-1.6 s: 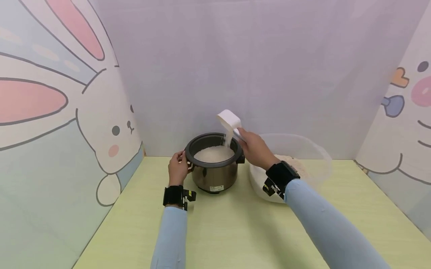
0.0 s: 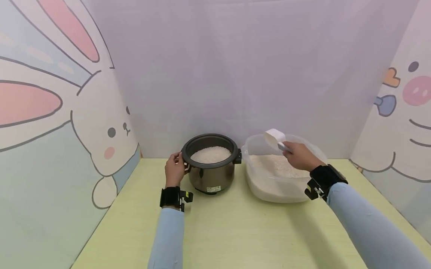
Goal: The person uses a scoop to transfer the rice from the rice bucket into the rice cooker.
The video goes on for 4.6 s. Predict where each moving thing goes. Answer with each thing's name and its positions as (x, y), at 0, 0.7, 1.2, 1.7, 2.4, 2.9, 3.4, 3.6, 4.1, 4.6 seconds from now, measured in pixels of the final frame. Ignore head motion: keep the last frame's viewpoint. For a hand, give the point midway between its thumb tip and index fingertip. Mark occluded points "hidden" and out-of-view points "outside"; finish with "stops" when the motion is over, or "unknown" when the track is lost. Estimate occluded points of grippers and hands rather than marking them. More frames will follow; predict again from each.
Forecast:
white plastic rice scoop: (276, 139) (288, 166) (279, 169) (275, 170) (270, 171) (270, 170) (268, 169) (267, 169) (265, 165) (264, 161)
right hand: (283, 149) (300, 171) (294, 176) (290, 176) (281, 177) (276, 175) (275, 171) (276, 170) (276, 166) (278, 163)

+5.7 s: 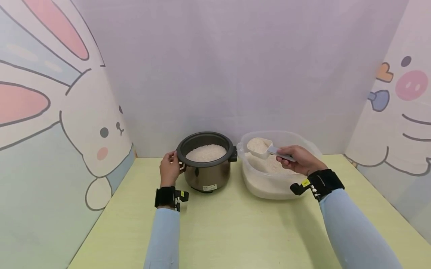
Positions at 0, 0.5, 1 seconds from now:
white plastic rice scoop: (263, 148) (262, 137) hidden
right hand: (278, 152) (275, 142) unknown

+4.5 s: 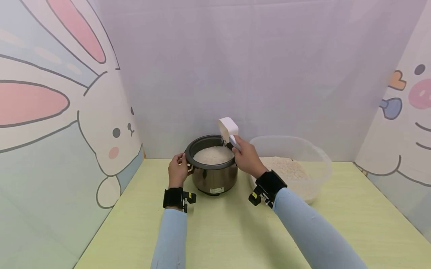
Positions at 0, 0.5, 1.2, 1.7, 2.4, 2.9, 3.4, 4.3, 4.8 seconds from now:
white plastic rice scoop: (229, 129) (218, 132) (213, 138) (246, 129) (286, 155) (282, 163) (279, 166) (272, 170) (269, 171)
right hand: (235, 141) (227, 146) (226, 151) (256, 144) (291, 169) (289, 172) unknown

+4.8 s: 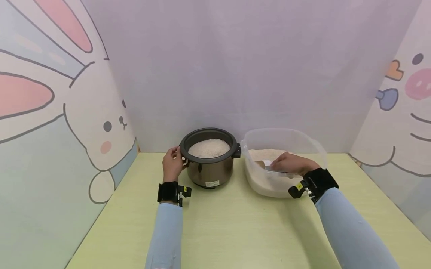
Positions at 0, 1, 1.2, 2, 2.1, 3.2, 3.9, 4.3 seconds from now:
white plastic rice scoop: (265, 164) (263, 159) (263, 159) (263, 152) (264, 152) (271, 127) (237, 124) (235, 125)
right hand: (273, 167) (278, 160) (278, 159) (279, 153) (280, 152) (281, 132) (249, 134) (242, 137)

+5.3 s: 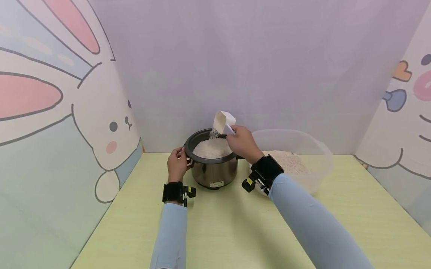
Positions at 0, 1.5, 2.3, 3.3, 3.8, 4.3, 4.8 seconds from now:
white plastic rice scoop: (225, 123) (216, 133) (226, 134) (290, 154) (290, 161) (290, 169) (276, 168)
right hand: (230, 136) (227, 143) (239, 146) (301, 161) unknown

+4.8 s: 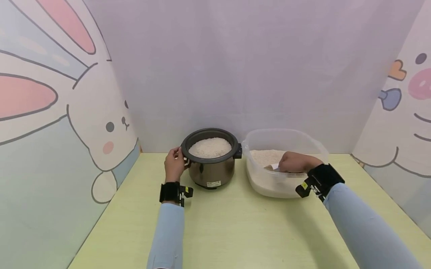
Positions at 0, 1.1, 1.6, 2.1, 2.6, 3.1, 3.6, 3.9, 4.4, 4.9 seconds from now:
white plastic rice scoop: (273, 167) (268, 166) (268, 164) (268, 161) (266, 156) (270, 151) (274, 143) (271, 135) (254, 128) (240, 131)
right hand: (287, 170) (275, 169) (278, 164) (280, 161) (282, 157) (285, 151) (288, 145) (284, 140) (263, 136) (248, 139)

